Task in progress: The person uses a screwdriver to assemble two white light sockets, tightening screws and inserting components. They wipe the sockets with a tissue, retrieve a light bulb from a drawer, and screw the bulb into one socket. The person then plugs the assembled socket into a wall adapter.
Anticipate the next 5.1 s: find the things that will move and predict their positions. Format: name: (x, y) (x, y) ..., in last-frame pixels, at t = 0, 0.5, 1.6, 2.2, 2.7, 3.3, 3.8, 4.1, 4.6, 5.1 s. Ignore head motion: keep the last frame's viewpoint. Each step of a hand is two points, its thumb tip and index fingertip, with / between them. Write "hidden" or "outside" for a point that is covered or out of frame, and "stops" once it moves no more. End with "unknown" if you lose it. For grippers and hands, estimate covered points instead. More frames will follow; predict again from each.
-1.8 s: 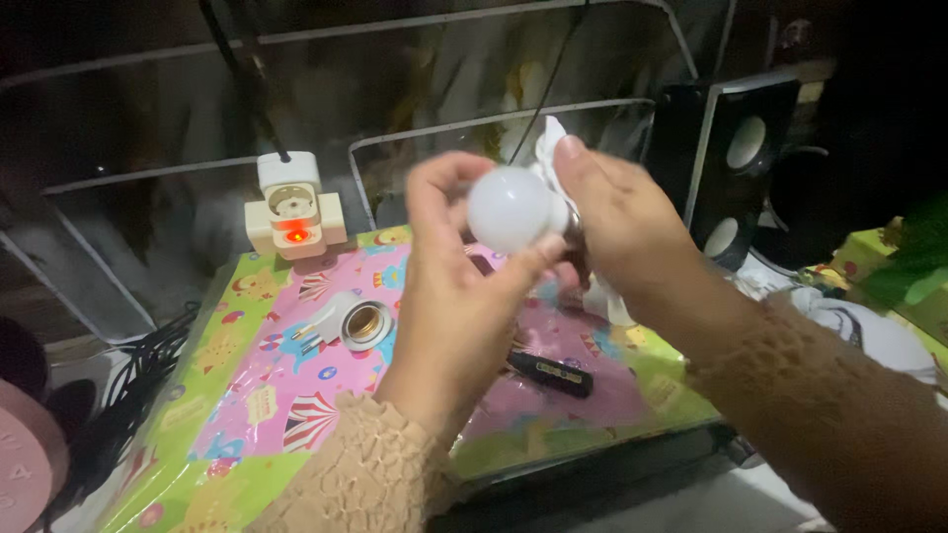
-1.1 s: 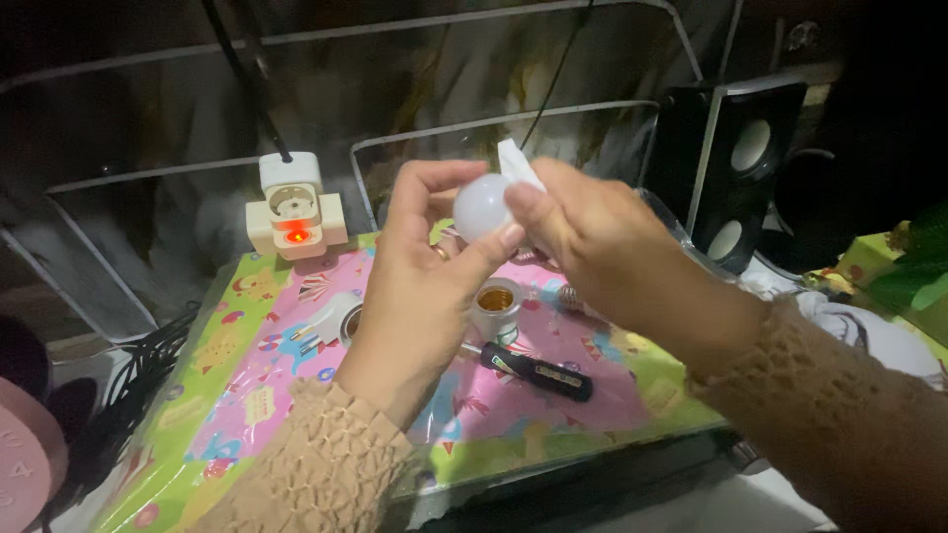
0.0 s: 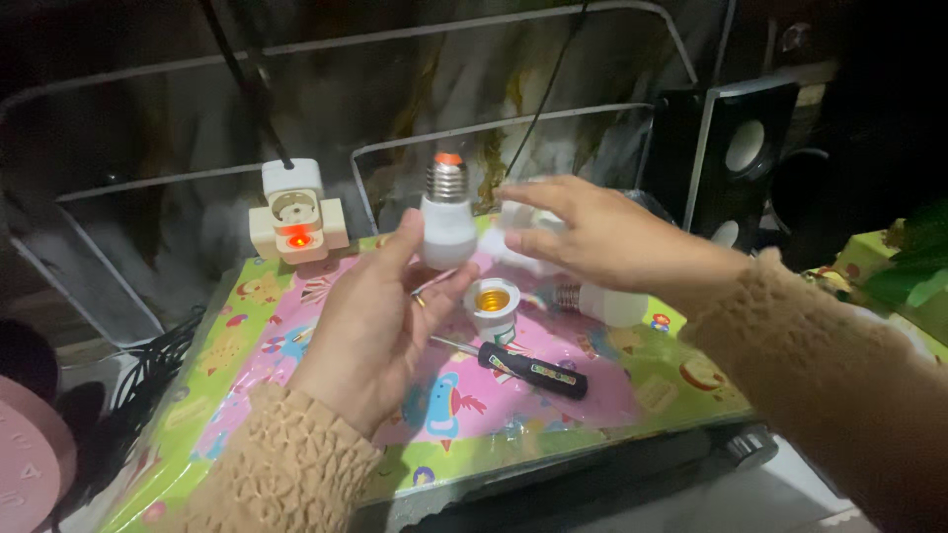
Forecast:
white LED light bulb: (447, 219) (567, 195) (549, 216) (534, 227) (511, 261) (514, 248) (517, 249) (530, 237) (536, 252) (556, 266)
white tissue: (521, 237) (520, 307) stops
white plug-in light socket with green label: (493, 309) (493, 309) (470, 250) (433, 227) (420, 236) (419, 241) (432, 224) (437, 225) (449, 241) (470, 254)
left hand: (405, 222)/(443, 232) (493, 279)/(459, 237) (491, 279)/(476, 218) (447, 238)/(391, 156) (438, 232)/(437, 160) (429, 218)/(423, 166) (438, 231)/(404, 172) (447, 227)/(414, 171) (461, 235)/(430, 192) (480, 240)/(459, 208)
right hand: (512, 243)/(500, 187) (554, 186)/(539, 192) (548, 267)/(540, 191) (521, 277)/(529, 199) (501, 265)/(503, 257) (498, 279)/(511, 240) (545, 214)/(502, 282) (562, 201)/(537, 267) (564, 248)/(549, 289) (540, 274)/(538, 269)

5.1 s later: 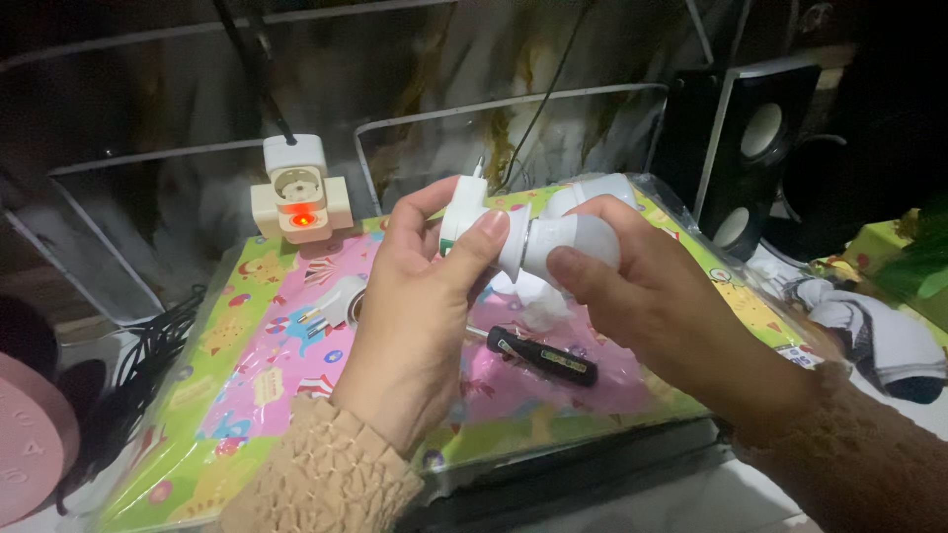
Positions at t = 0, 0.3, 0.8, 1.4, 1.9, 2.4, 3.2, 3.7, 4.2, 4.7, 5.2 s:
white LED light bulb: (570, 247) (565, 249) (521, 224) (452, 174) (445, 169) (426, 169) hidden hidden (419, 163) (412, 173) (412, 173)
white plug-in light socket with green label: (483, 232) (467, 233) (391, 229) (266, 184) (304, 147) (281, 162) (279, 168) (281, 167) (257, 167) (285, 190) (285, 190)
left hand: (495, 218)/(471, 185) (484, 223)/(459, 182) (421, 203)/(417, 195) (344, 180)/(375, 199) (337, 231)/(295, 175) (351, 230)/(324, 184) (348, 228)/(323, 186) (352, 226)/(324, 184) (352, 223)/(323, 180) (349, 235)/(309, 177) (421, 267)/(383, 195)
right hand: (555, 254)/(550, 250) (551, 257)/(544, 252) (527, 197)/(507, 200) (414, 217)/(394, 153) (406, 158)/(402, 123) (390, 183)/(373, 138) (389, 190)/(373, 145) (383, 191)/(370, 147) (392, 161)/(373, 111) (498, 206)/(491, 187) (484, 274)/(479, 230)

